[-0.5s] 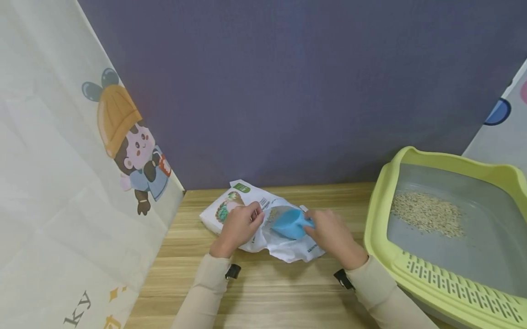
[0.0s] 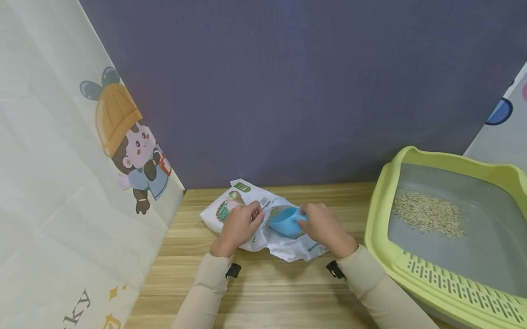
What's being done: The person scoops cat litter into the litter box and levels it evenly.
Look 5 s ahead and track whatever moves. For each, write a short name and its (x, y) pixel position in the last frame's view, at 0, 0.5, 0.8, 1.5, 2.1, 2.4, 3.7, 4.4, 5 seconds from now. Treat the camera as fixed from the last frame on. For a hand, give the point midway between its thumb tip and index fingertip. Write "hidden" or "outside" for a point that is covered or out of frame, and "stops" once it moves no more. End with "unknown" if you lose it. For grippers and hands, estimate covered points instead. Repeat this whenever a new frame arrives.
blue plastic scoop: (289, 221) (285, 220) (282, 219) (278, 218) (278, 218) (279, 217) (281, 221) (284, 224) (304, 228)
right hand: (303, 222) (300, 225) (298, 223) (290, 221) (290, 221) (291, 221) (298, 234) (302, 236) (332, 245)

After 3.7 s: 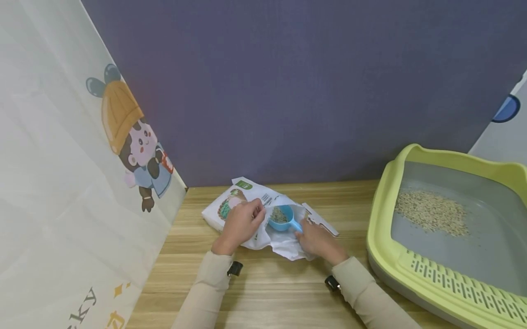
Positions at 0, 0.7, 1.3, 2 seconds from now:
blue plastic scoop: (284, 219) (287, 223) (308, 227) (383, 167)
right hand: (301, 233) (305, 234) (336, 244) (405, 195)

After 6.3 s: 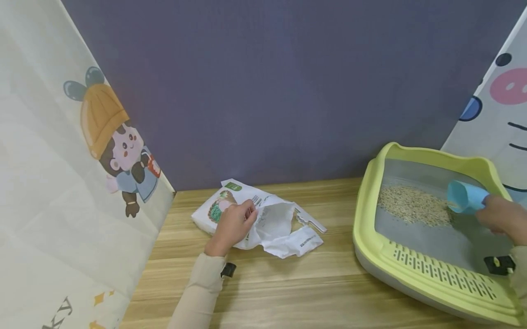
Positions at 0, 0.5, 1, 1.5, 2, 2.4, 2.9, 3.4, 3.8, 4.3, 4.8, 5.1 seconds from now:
blue plastic scoop: hidden hidden hidden (389, 170) (336, 199) (309, 220) (293, 229) (289, 229) (283, 229) (276, 229) (271, 228) (269, 227)

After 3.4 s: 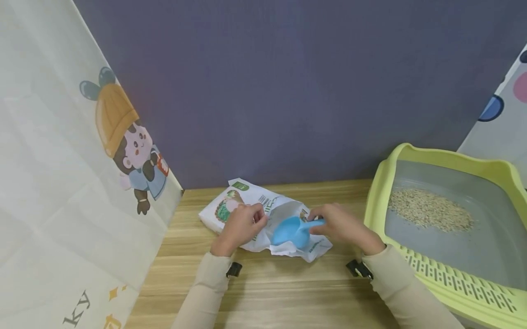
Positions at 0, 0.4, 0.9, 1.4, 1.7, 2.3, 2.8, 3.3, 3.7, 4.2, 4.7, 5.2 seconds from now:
blue plastic scoop: (295, 231) (289, 231) (282, 230) (277, 229) stops
right hand: (311, 230) (304, 232) (294, 233) (284, 232) (281, 231) (278, 230) (278, 230) (278, 229) (279, 229) (278, 233) stops

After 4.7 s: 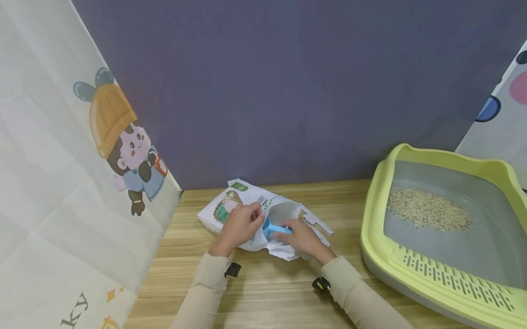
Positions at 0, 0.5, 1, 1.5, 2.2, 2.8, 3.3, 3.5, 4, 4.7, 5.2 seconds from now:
blue plastic scoop: (272, 228) (272, 229) (273, 229) (273, 229) (283, 224) (290, 221) (299, 220) (303, 219) (311, 218) (324, 197) (333, 189)
right hand: (279, 237) (280, 236) (284, 242) (287, 243) (305, 233) (320, 234) (333, 231) (337, 230) (346, 227) (355, 213) (363, 206)

